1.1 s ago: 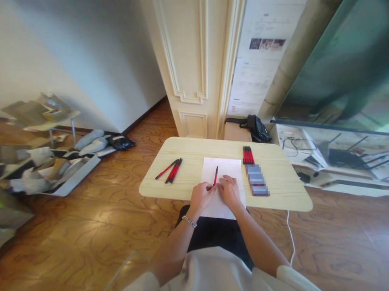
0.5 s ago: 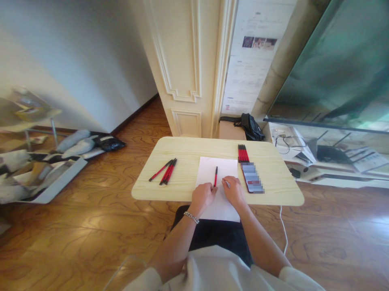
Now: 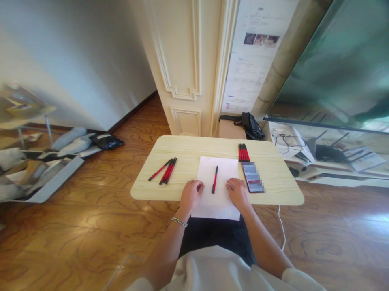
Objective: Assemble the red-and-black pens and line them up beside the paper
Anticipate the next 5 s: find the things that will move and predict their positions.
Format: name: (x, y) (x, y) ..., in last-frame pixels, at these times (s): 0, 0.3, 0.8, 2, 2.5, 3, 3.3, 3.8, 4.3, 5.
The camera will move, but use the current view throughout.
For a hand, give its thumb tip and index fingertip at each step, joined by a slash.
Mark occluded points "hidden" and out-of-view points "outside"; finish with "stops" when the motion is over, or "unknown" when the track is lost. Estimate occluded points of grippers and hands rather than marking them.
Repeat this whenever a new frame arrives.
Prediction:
red pen barrel with black clicker: (215, 184) (215, 184) (215, 184) (216, 188) (216, 195) (216, 196) stops
left hand: (204, 186)/(204, 188) (204, 187)/(206, 188) (201, 185)/(201, 184) (219, 183)/(219, 185) (217, 186)/(219, 192) (218, 187)/(222, 188) (218, 186)/(221, 187) (218, 187)/(221, 187) (219, 187)/(220, 185) (219, 188)/(219, 184)
right hand: (229, 184)/(226, 181) (230, 183)/(227, 179) (221, 171)/(220, 172) (220, 172)/(215, 172) (222, 171)/(214, 175) (219, 174)/(218, 175) stops

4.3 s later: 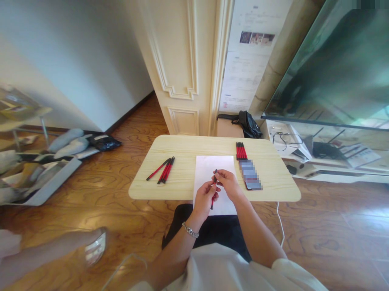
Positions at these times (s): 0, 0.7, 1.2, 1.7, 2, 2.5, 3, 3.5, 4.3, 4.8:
red pen barrel with black clicker: (213, 196) (213, 196) (208, 200) (205, 198) (209, 198) (210, 199) (207, 199) (214, 199) (211, 198) (216, 199)
black pen grip tip: (216, 175) (215, 174) (217, 165) (209, 175) stops
thin pen ink refill: hidden hidden (211, 180) (206, 180) (211, 181) (212, 179) (210, 179) (219, 177) (219, 174) (219, 174)
left hand: (216, 185)/(218, 184) (216, 186)/(217, 182) (211, 189)/(213, 186) (206, 187)/(209, 184) (211, 187)/(214, 184) (212, 188)/(214, 186) (210, 188)/(212, 185) (217, 189)/(219, 187) (215, 187)/(214, 182) (219, 187)/(217, 182)
right hand: (216, 174)/(214, 173) (216, 174)/(213, 172) (214, 163)/(214, 164) (209, 169)/(210, 173) (213, 174)/(212, 177) (215, 168)/(214, 172) (214, 173)/(217, 177) (219, 175)/(218, 179) (218, 173)/(217, 177) (219, 185)/(214, 188)

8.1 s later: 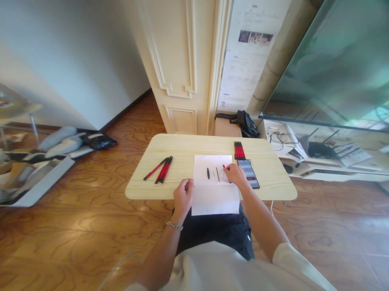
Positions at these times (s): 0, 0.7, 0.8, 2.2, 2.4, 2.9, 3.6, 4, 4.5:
red pen barrel with black clicker: (226, 171) (209, 183) (209, 183) (209, 186) (209, 186) (208, 186) (210, 186) (209, 189) (205, 187)
left hand: (194, 182)/(194, 182) (212, 185)/(211, 185) (211, 185)/(211, 184) (214, 188)/(215, 184) (212, 189)/(213, 186) (212, 188)/(212, 182) (214, 188)/(214, 182) (214, 190)/(215, 186) (210, 189)/(210, 185)
right hand: (225, 168)/(227, 171) (223, 173)/(222, 172) (222, 174)/(221, 173) (220, 172)/(218, 171) (217, 172)/(219, 173) (219, 166)/(217, 165) (216, 176)/(214, 176) (215, 181)/(215, 182) (215, 173)/(215, 175)

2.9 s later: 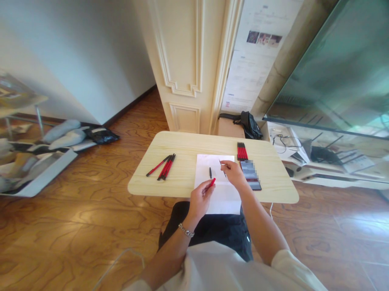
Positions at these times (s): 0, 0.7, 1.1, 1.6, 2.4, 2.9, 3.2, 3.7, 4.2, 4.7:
black pen grip tip: (210, 172) (210, 172) (210, 172) (210, 172) (210, 172) (210, 172) (210, 172) (212, 170) (221, 160) (218, 167)
thin pen ink refill: (222, 168) (218, 174) (218, 178) (213, 175) (217, 174) (215, 176) (211, 177) (208, 174) (215, 173) (214, 176)
right hand: (221, 166)/(219, 164) (219, 175)/(217, 175) (218, 181)/(217, 182) (217, 173)/(217, 175) (223, 166)/(221, 165) (218, 171)/(216, 172) (214, 175)/(212, 173) (211, 168)/(212, 171) (223, 159)/(222, 157) (219, 166)/(218, 163)

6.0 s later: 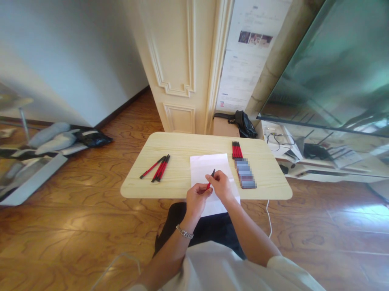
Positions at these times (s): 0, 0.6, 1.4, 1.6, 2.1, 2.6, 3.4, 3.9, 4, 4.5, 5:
red pen barrel with black clicker: (208, 187) (210, 193) (210, 193) (210, 192) (210, 190) (208, 190) (209, 190) (229, 173) (232, 171) (238, 169) (239, 169)
black pen grip tip: (213, 175) (214, 179) (213, 180) (214, 179) (214, 181) (213, 181) (210, 172) (213, 176) (215, 177) (226, 183) (226, 180)
left hand: (213, 189)/(210, 187) (214, 190)/(214, 189) (214, 191)/(214, 190) (215, 191)/(213, 190) (214, 190)/(213, 190) (212, 191)/(212, 189) (211, 186)/(212, 185) (204, 183)/(208, 185) (200, 181)/(204, 183) (193, 176)/(195, 177) (195, 174)/(196, 174)
right hand: (209, 175)/(214, 180) (215, 174)/(212, 173) (215, 174)/(213, 176) (215, 173)/(213, 176) (215, 174)/(214, 177) (214, 174)/(211, 177) (216, 179)/(214, 172) (223, 172)/(218, 173) (229, 167)/(223, 172) (248, 162)/(238, 173) (249, 161)/(239, 167)

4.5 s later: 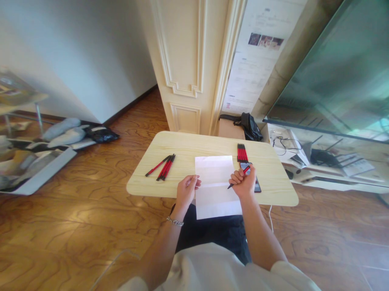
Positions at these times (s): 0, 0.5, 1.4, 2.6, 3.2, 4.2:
red pen barrel with black clicker: (244, 172) (244, 172) (222, 158) (222, 158) (232, 164) (231, 175)
black pen grip tip: (231, 186) (232, 183) (209, 159) (210, 158) (222, 178) (216, 182)
left hand: (198, 177)/(200, 178) (201, 175)/(201, 174) (202, 171)/(202, 163) (201, 171)/(202, 163) (199, 168)/(200, 163) (221, 186)/(223, 183)
right hand: (254, 165)/(244, 176) (256, 164)/(244, 170) (216, 152)/(211, 157) (210, 157)/(210, 158) (241, 159)/(227, 165) (237, 171)/(234, 173)

